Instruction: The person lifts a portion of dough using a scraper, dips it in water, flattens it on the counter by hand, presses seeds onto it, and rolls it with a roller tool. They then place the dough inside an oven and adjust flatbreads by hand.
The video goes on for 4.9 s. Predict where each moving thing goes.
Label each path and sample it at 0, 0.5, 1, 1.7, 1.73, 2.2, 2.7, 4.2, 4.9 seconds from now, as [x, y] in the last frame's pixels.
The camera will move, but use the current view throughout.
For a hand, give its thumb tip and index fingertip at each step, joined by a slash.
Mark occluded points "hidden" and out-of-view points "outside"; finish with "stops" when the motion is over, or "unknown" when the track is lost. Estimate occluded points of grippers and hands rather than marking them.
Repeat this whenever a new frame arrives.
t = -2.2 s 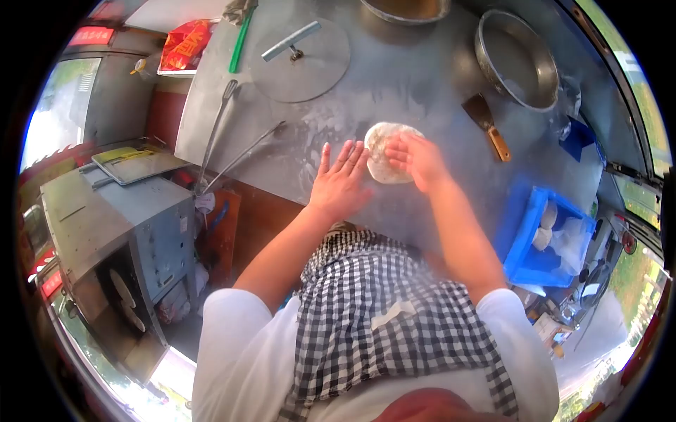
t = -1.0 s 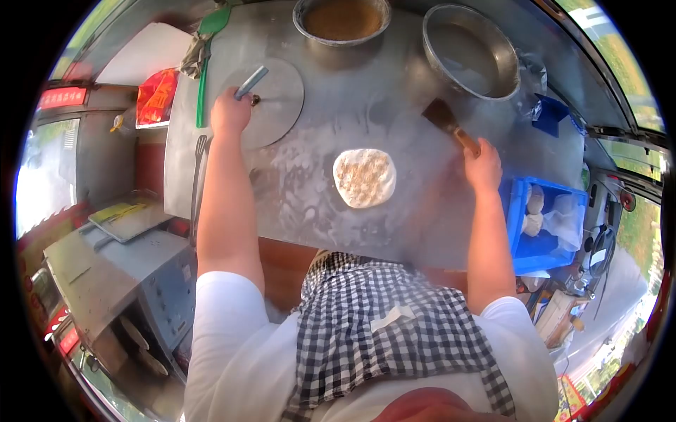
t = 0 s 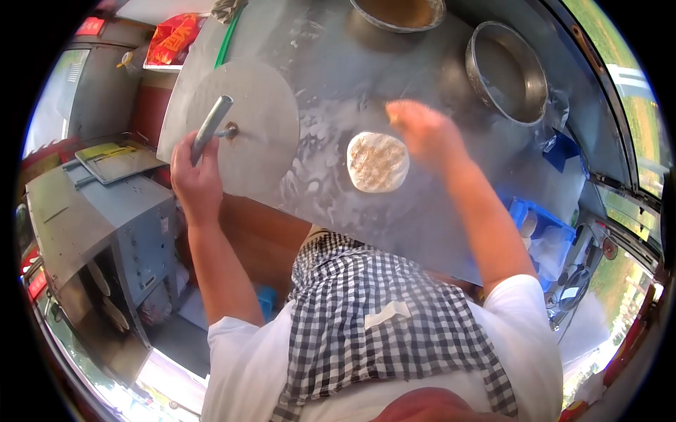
round metal press with T-handle: [235, 131] [228, 162] [247, 171] [369, 161] [373, 163] [389, 163] [381, 158] stops
wooden-handled metal scraper: [393, 112] [360, 112] [412, 129] [479, 156] [481, 156] [479, 166] stops
left hand: [212, 137]/[202, 133] [212, 171]/[203, 167] [235, 178]/[225, 173] [368, 168]/[363, 157] [374, 169]/[369, 159] [376, 153]/[371, 137] [378, 148]/[374, 114] [380, 147]/[375, 114] [382, 168]/[382, 131]
right hand: [400, 119]/[397, 106] [374, 124]/[367, 111] [422, 147]/[420, 131] [503, 171]/[507, 166] [507, 172]/[509, 168] [497, 188]/[510, 183] [402, 149]/[417, 124] [396, 146]/[408, 122] [394, 148]/[407, 125]

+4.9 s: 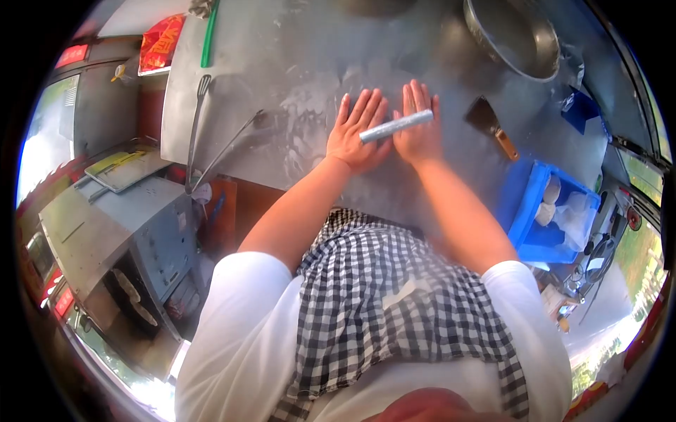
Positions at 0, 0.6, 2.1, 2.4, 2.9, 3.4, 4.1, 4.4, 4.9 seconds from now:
left hand: [386, 136]/[381, 97] [392, 134]/[373, 85] unknown
right hand: [397, 114]/[408, 88] [399, 110]/[408, 83] [398, 109]/[406, 82] [407, 114]/[412, 85] [408, 114]/[411, 86] [408, 112]/[412, 84] [405, 112]/[412, 83] [405, 113]/[412, 84] [430, 120]/[445, 97]

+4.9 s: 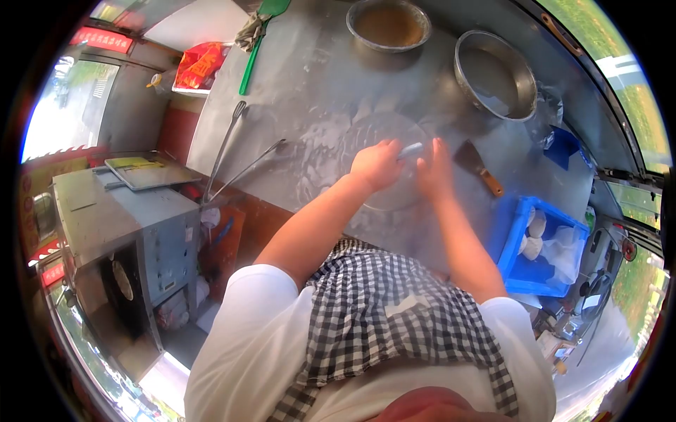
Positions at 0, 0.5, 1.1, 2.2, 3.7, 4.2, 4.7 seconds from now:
flat white dough round: hidden [393, 176] [393, 157] [388, 157] [368, 150] [355, 147] [328, 141]
round metal press with T-handle: [387, 160] [390, 111] [304, 93] stops
left hand: [401, 161]/[396, 154] [386, 84]/[374, 83] [305, 77]/[297, 71] [366, 204]/[367, 171] [358, 175]/[353, 142] [354, 170]/[348, 141] [358, 155]/[364, 155]
right hand: [422, 159]/[435, 140] [458, 176]/[466, 166] [423, 173]/[428, 166] [421, 165]/[430, 161] [405, 161]/[412, 167] [405, 154]/[408, 161] [348, 160]/[354, 161]

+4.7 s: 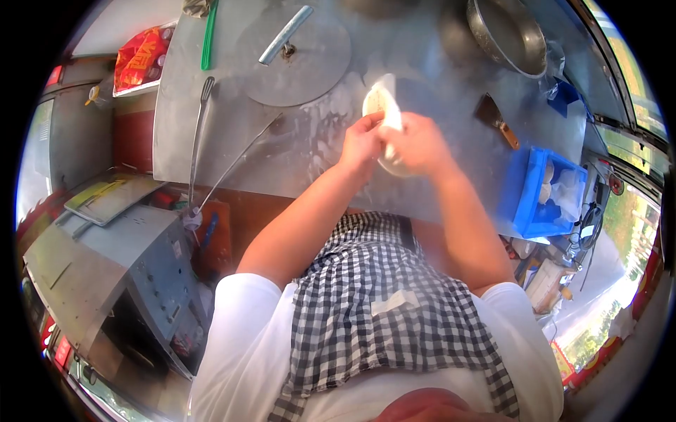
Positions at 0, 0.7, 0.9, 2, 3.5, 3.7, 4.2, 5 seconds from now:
flat white dough round: [386, 118] [343, 195] [320, 228] [163, 371] [136, 341] [134, 344] [132, 341] [129, 330]
left hand: [384, 122]/[385, 119] [339, 184]/[351, 158] [318, 209]/[323, 176] [159, 369]/[155, 365] [134, 333]/[126, 331] [133, 334]/[125, 332] [137, 342]/[131, 344] [120, 327]/[115, 330]
right hand: [383, 132]/[385, 131] [355, 259]/[350, 240] [361, 291]/[346, 271] [206, 348]/[201, 340] [159, 340]/[156, 335] [157, 339]/[155, 334] [155, 331]/[152, 324] [155, 336]/[153, 329]

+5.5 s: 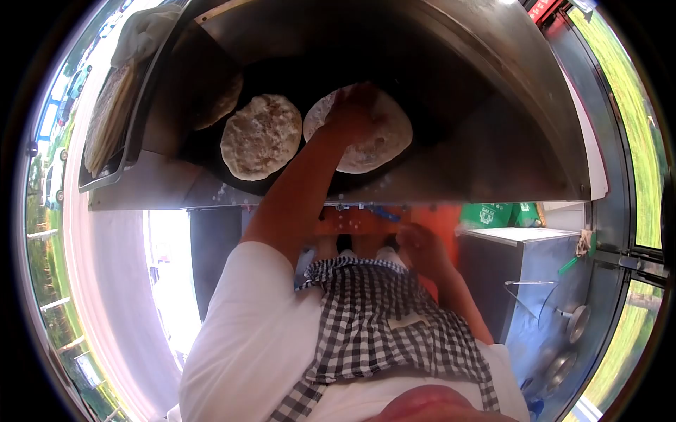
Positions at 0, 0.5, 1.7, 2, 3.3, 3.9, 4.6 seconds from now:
flat white dough round: [359, 129] [371, 124] [376, 104] [361, 100] [264, 114] [266, 101] [249, 90]
left hand: [388, 115]/[371, 82] [406, 123]/[400, 92] [399, 130]/[397, 104] [404, 153]/[403, 119] [389, 154]/[383, 111] [365, 131]/[354, 95] [329, 90]/[315, 63]
right hand: [400, 239]/[402, 228] [402, 243]/[405, 235] [400, 246]/[402, 237] [396, 243]/[397, 236] [372, 247]/[374, 238] [365, 252]/[370, 243] [371, 254]/[375, 244]

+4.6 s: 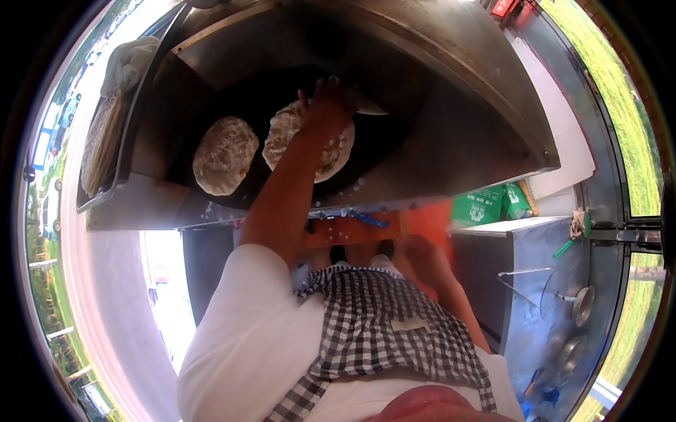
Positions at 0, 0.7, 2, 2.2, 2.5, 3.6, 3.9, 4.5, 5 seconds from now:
partly baked flatbread: [309, 141] [311, 136] [311, 129] stops
partly baked flatbread: [225, 155] [225, 155] [225, 155] [229, 162] [239, 162] [258, 164] [266, 165] [277, 169] [277, 169]
left hand: [356, 106]/[340, 81] [341, 141]/[324, 118] [324, 132]/[315, 112] [276, 143]/[262, 129] [251, 155]/[229, 145] [265, 162]/[256, 137] [290, 167]/[282, 139] [235, 159]/[231, 155] [216, 192]/[212, 196]
right hand: [404, 250]/[406, 242] [404, 242]/[405, 233] [408, 247]/[406, 241] [407, 247]/[405, 241] [395, 248]/[396, 239] [381, 261]/[382, 252] [378, 265]/[381, 258] [383, 277]/[384, 269] [369, 276]/[370, 266]

